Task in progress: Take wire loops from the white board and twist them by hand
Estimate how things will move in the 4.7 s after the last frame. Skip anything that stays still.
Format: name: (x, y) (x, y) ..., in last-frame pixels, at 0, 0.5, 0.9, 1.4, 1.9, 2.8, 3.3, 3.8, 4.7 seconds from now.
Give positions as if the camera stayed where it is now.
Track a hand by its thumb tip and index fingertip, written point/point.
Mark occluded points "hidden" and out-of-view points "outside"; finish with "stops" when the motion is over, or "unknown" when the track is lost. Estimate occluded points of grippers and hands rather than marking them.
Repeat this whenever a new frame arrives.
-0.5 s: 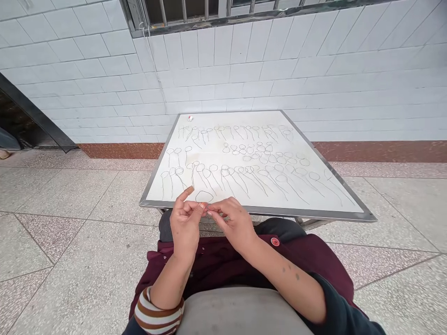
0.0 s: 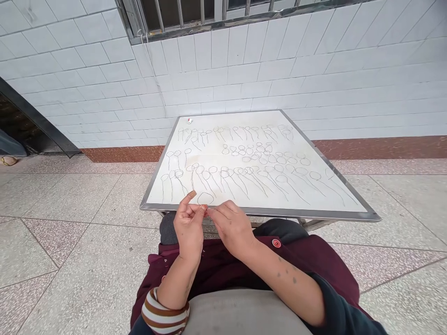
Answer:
thin wire loop: (205, 200) (202, 198) (198, 192) (204, 179) (197, 152) stops
left hand: (205, 205)/(195, 192) (201, 202)/(192, 192) (196, 197)/(189, 187) (205, 207)/(203, 197) (224, 223)/(222, 225) (225, 224)/(222, 226) (222, 221)/(221, 217) (226, 223)/(225, 222) unknown
right hand: (213, 213)/(206, 216) (214, 214)/(210, 220) (216, 213)/(214, 216) (218, 196)/(216, 199) (207, 159)/(205, 162) (202, 156)/(200, 159) (200, 228)/(196, 230) (215, 190)/(211, 191) (217, 155)/(218, 153)

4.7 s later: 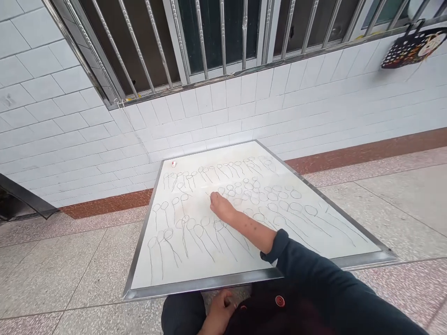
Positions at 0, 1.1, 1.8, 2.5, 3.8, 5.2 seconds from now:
thin wire loop: hidden outside outside outside outside (212, 320)
right hand: (208, 205)/(209, 202) outside/(240, 323) outside (249, 330)/(237, 312) outside outside

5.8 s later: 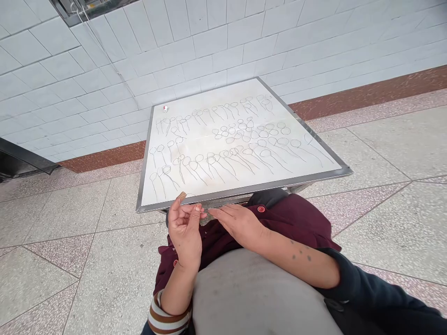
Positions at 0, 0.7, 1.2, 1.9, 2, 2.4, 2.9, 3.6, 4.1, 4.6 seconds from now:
thin wire loop: (196, 202) (150, 190) (173, 191) (189, 205) (191, 206) (191, 205) (198, 209) (196, 208) (189, 202) (191, 209)
left hand: (198, 206)/(184, 195) (167, 196)/(136, 187) (184, 196)/(157, 184) (189, 206)/(175, 188) (193, 208)/(178, 188) (191, 204)/(178, 188) (200, 210)/(189, 191) (197, 207)/(187, 192) (190, 203)/(179, 192) (190, 206)/(179, 189)
right hand: (218, 217)/(210, 213) (233, 203)/(223, 201) (194, 206)/(195, 208) (200, 210)/(198, 219) (200, 213)/(200, 225) (208, 210)/(205, 216) (212, 214)/(208, 224) (207, 214)/(208, 219) (205, 210)/(207, 215) (213, 216)/(204, 226)

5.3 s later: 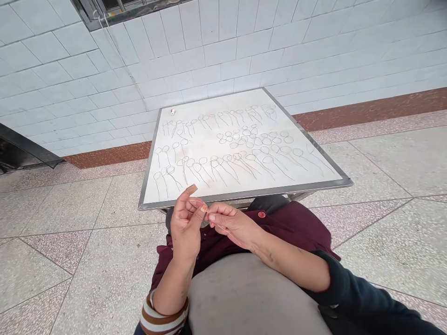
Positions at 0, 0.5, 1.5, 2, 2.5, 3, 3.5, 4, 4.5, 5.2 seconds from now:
thin wire loop: (204, 207) (203, 209) (203, 213) (207, 213) (223, 212) (226, 208) (226, 203) (230, 205) (230, 207) (240, 204)
left hand: (205, 205)/(194, 187) (203, 207)/(190, 187) (201, 208)/(187, 189) (204, 208)/(191, 188) (225, 212)/(209, 178) (229, 212)/(212, 182) (233, 214)/(218, 187) (234, 215)/(222, 191) (232, 217)/(223, 194) (234, 226)/(225, 202)
right hand: (209, 216)/(209, 220) (212, 223)/(211, 225) (222, 235)/(222, 240) (239, 246)/(242, 252) (227, 219)/(223, 209) (232, 209)/(234, 207) (233, 208)/(236, 207) (239, 211)/(240, 210) (237, 214)/(239, 214) (244, 199)/(248, 197)

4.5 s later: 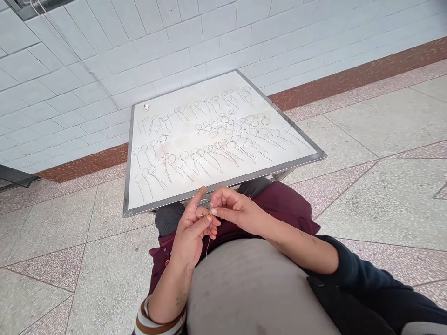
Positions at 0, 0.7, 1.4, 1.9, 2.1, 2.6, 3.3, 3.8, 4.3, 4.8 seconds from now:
thin wire loop: (208, 203) (219, 198) (236, 187) (217, 210) (216, 211) (216, 212) (214, 211) (213, 213) (213, 210) (218, 197)
left hand: (212, 212)/(203, 190) (215, 222)/(206, 197) (218, 238)/(208, 210) (227, 224)/(210, 200) (221, 218)/(212, 201) (219, 213)/(214, 200) (216, 212)/(209, 199) (208, 208)/(197, 191) (209, 207)/(196, 190) (225, 216)/(209, 197)
right hand: (213, 210)/(217, 209) (220, 193)/(225, 190) (239, 184)/(244, 181) (218, 215)/(224, 213) (219, 216)/(224, 216) (219, 217)/(223, 217) (219, 215)/(222, 213) (217, 218)/(217, 217) (217, 215)/(219, 215) (225, 202)/(225, 201)

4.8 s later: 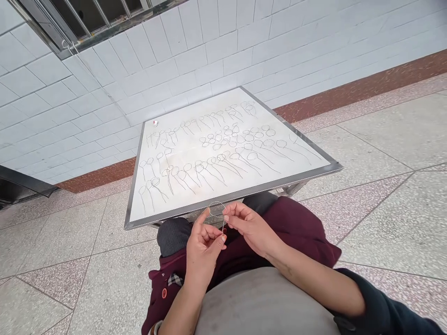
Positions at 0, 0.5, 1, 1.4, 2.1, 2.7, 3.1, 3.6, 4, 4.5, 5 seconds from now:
thin wire loop: (217, 211) (217, 211) (206, 195) (178, 159) (175, 155) (176, 151) stops
thin wire loop: hidden hidden hidden hidden hidden hidden (204, 146) (192, 158) (196, 191) (199, 209) (198, 205)
left hand: (225, 233)/(209, 210) (214, 228)/(198, 210) (211, 222)/(206, 211) (217, 229)/(216, 223) (214, 224)/(214, 221) (213, 222)/(213, 221) (212, 221)/(213, 221) (215, 226)/(215, 224) (185, 207)/(181, 195) (194, 206)/(183, 194) (197, 211)/(185, 197)
right hand: (224, 217)/(226, 215) (223, 220)/(222, 217) (208, 209)/(211, 213) (182, 162)/(184, 164) (178, 161)/(181, 160) (197, 148)/(199, 146) (203, 150)/(204, 148) (196, 152)/(195, 155) (200, 182)/(203, 186) (209, 205)/(211, 209) (208, 213)/(209, 215)

